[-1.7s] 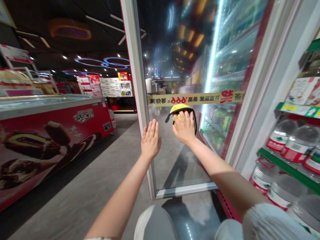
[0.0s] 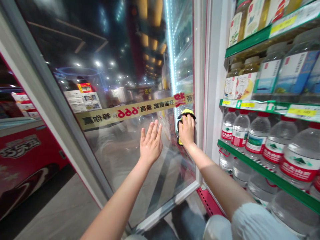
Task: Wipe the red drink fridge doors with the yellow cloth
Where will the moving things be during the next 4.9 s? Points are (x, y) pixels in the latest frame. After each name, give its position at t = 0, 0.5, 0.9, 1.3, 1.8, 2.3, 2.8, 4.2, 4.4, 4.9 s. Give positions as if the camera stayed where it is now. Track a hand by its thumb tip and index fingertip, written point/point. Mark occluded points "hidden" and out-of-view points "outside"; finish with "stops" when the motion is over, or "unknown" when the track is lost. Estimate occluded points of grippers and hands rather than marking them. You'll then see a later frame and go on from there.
yellow cloth with black trim: (186, 123) (188, 125) (194, 121) (200, 115) (196, 109) (191, 112) (189, 105) (157, 109) (160, 118) (162, 110)
glass fridge door: (138, 73) (140, 71) (146, 73) (147, 72) (145, 70) (145, 68) (139, 63) (133, 83) (131, 79) (128, 70)
left hand: (159, 140)/(161, 124) (170, 140)/(174, 126) (176, 140)/(180, 126) (176, 141)/(181, 126) (176, 140)/(181, 126) (173, 140)/(177, 126) (167, 139)/(168, 124) (139, 145)/(131, 126) (135, 147)/(127, 127) (129, 147)/(121, 128)
right hand: (180, 122)/(180, 115) (184, 124)/(184, 117) (192, 122)/(190, 115) (196, 119)/(194, 111) (192, 111)/(190, 102) (188, 113)/(188, 105) (184, 106)/(184, 99) (151, 115)/(148, 105) (154, 122)/(150, 115) (153, 114)/(151, 106)

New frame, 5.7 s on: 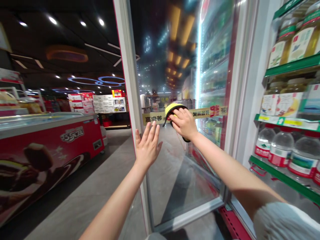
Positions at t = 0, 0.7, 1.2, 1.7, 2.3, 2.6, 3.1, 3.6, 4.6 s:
yellow cloth with black trim: (177, 115) (167, 109) (157, 109) (151, 109) (140, 78) (137, 50) (146, 103) (163, 118) (154, 98)
glass fridge door: (182, 80) (183, 75) (182, 78) (182, 78) (183, 74) (183, 73) (184, 74) (185, 77) (186, 76)
left hand: (160, 142)/(160, 125) (154, 140)/(150, 123) (148, 139)/(139, 121) (147, 138)/(137, 122) (144, 116)/(134, 98) (139, 101)/(131, 80) (142, 123)/(132, 105) (158, 135)/(157, 119) (144, 129)/(145, 111)
right hand: (170, 120)/(164, 115) (163, 118)/(157, 111) (153, 119)/(143, 111) (147, 115)/(137, 111) (134, 86)/(123, 79) (131, 60)/(118, 52) (144, 115)/(131, 107) (159, 124)/(156, 115) (146, 103)/(138, 99)

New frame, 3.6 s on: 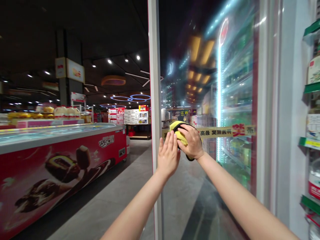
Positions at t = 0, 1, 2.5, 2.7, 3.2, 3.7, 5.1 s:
yellow cloth with black trim: (182, 133) (175, 116) (229, 118) (222, 126) (240, 124) (254, 125) (262, 96)
left hand: (177, 149)/(176, 134) (164, 143)/(166, 127) (199, 138)/(205, 123) (203, 139)/(210, 125) (209, 139)/(215, 125) (211, 139)/(217, 125) (231, 129)/(240, 117)
right hand: (178, 139)/(175, 131) (167, 119)/(161, 116) (222, 121)/(220, 110) (221, 126)/(216, 116) (239, 125)/(235, 114) (252, 129)/(250, 117) (260, 94)/(253, 88)

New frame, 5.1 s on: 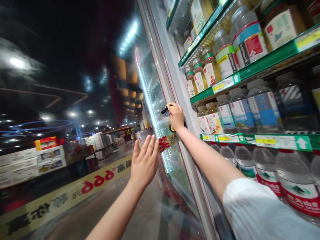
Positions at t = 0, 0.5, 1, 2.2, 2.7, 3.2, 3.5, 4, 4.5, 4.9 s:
yellow cloth with black trim: (174, 113) (180, 146) (169, 138) (148, 123) (136, 122) (112, 126) (114, 129) (106, 126) (72, 134) (24, 142)
glass fridge door: (102, 127) (105, 127) (102, 128) (93, 123) (93, 127) (90, 129) (90, 130) (83, 135) (86, 132) (86, 133)
left hand: (157, 154)/(160, 139) (158, 146)/(160, 132) (148, 150)/(150, 134) (118, 157)/(119, 137) (100, 164)/(101, 141) (79, 175)/(78, 149) (57, 182)/(58, 155) (18, 195)/(18, 161) outside/(4, 173) outside
right hand: (171, 112)/(166, 107) (177, 147)/(170, 139) (166, 135)/(159, 128) (146, 125)/(140, 117) (132, 124)/(126, 115) (111, 131)/(97, 122) (106, 133)/(97, 129) (88, 133)/(82, 125) (68, 145)/(47, 133) (17, 153)/outside

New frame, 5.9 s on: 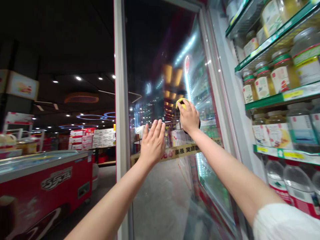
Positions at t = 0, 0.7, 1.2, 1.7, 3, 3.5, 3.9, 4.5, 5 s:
yellow cloth with black trim: (185, 109) (198, 115) (220, 124) (218, 119) (149, 108) (140, 120) (127, 110) (138, 107) (151, 101)
left hand: (163, 140)/(166, 124) (187, 136)/(190, 122) (192, 137)/(196, 124) (194, 136)/(198, 124) (142, 139)/(144, 127) (129, 148)/(132, 133) (125, 150)/(128, 133) (126, 143)/(128, 127) (140, 138)/(142, 123)
right hand: (178, 115)/(174, 106) (200, 117)/(192, 110) (218, 125)/(213, 117) (216, 118)/(211, 111) (146, 112)/(140, 106) (135, 123)/(126, 118) (124, 113)/(116, 110) (138, 113)/(130, 106) (147, 106)/(141, 100)

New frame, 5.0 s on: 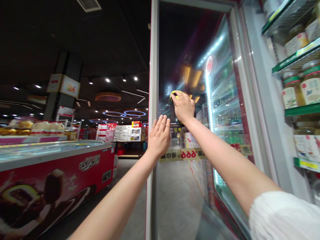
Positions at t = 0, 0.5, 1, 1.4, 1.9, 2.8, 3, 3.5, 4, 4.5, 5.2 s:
yellow cloth with black trim: (178, 100) (203, 113) (225, 120) (238, 117) (244, 126) (244, 112) (238, 115) (240, 106) (230, 97) (205, 97) (186, 105)
glass fridge door: (198, 117) (197, 116) (199, 115) (197, 113) (197, 117) (196, 110) (191, 104) (189, 100) (189, 104) (188, 98) (187, 97)
left hand: (168, 133)/(170, 120) (169, 133)/(171, 122) (174, 132)/(171, 122) (205, 131)/(204, 118) (206, 130)/(204, 118) (201, 132)/(199, 119) (197, 128)/(195, 115) (191, 128)/(193, 114) (191, 133)/(194, 125) (173, 124)/(181, 116) (156, 125)/(164, 117)
right hand: (175, 105)/(170, 99) (197, 114)/(193, 106) (220, 121)/(216, 112) (232, 118)/(228, 109) (242, 127)/(237, 117) (243, 118)/(237, 112) (238, 115)/(231, 111) (237, 107)/(232, 102) (225, 101)/(222, 98) (202, 102)/(197, 97) (181, 110)/(174, 105)

